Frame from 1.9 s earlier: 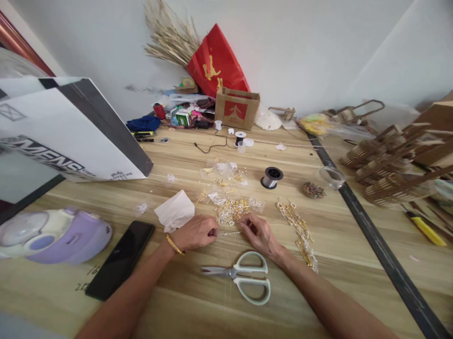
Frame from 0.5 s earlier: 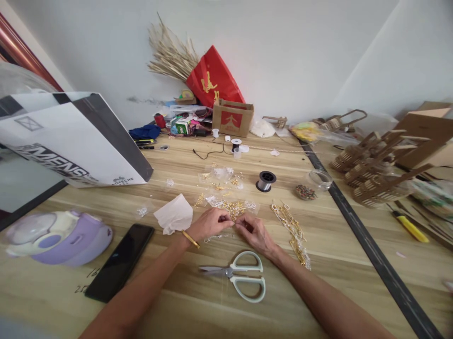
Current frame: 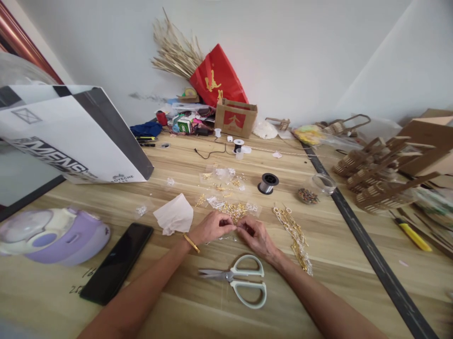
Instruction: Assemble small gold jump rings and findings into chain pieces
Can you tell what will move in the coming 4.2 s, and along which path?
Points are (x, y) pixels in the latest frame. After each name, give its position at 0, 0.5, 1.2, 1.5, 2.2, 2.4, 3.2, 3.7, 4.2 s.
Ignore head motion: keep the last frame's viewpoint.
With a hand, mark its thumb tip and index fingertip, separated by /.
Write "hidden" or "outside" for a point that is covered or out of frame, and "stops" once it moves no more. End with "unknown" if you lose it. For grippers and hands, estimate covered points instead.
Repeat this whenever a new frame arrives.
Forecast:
small ring finding: hidden hidden hidden hidden hidden hidden (222, 215) (229, 224) (235, 225)
left hand: (235, 228)/(233, 231) (230, 228)/(231, 232) (219, 221)/(221, 223) (218, 225)/(221, 229) (223, 224)/(221, 228) (223, 223)/(221, 227) (224, 216)/(222, 217) (232, 222)/(229, 220) (237, 226)/(235, 224)

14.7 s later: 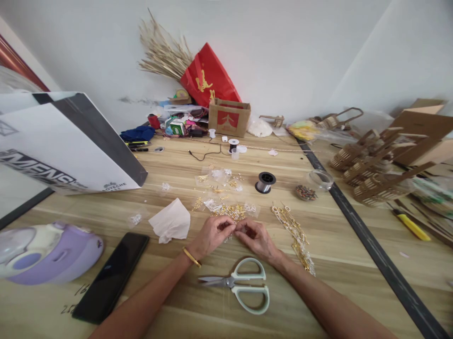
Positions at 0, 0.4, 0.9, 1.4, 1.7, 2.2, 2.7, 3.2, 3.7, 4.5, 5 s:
short beaded chain piece: (228, 238) (227, 238) (225, 236) (224, 236) (222, 239) (221, 240) (228, 234) (221, 235) (219, 237) (218, 235) (216, 234)
left hand: (235, 227)/(236, 232) (233, 227)/(234, 231) (220, 232)/(224, 239) (223, 232)/(223, 238) (223, 233)/(225, 238) (227, 233)/(229, 232) (228, 236)/(229, 240) (229, 232)/(224, 234) (226, 230)/(222, 233) (219, 224)/(219, 225) (218, 219)/(218, 222)
right hand: (236, 233)/(236, 234) (238, 230)/(236, 233) (238, 229)/(235, 231) (238, 229)/(234, 230) (239, 229)/(236, 230) (240, 227)/(238, 229) (239, 226)/(239, 228) (238, 229)/(230, 221) (244, 227)/(231, 219) (228, 226)/(224, 230) (231, 227)/(228, 230)

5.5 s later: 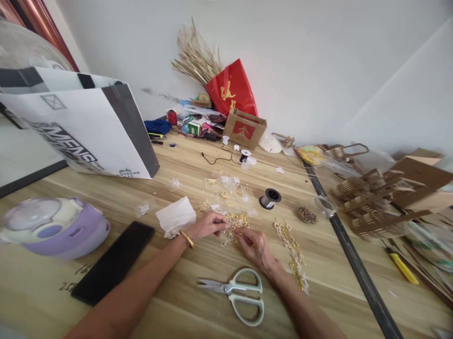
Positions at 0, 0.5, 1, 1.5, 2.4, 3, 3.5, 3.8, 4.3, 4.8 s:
left hand: (232, 228)/(228, 231) (233, 226)/(230, 229) (232, 222)/(229, 227) (228, 220)/(226, 225) (233, 238)/(228, 240) (234, 236)/(231, 240) (234, 236)/(232, 239) (234, 233)/(231, 235) (234, 235)/(232, 239) (233, 231)/(234, 230)

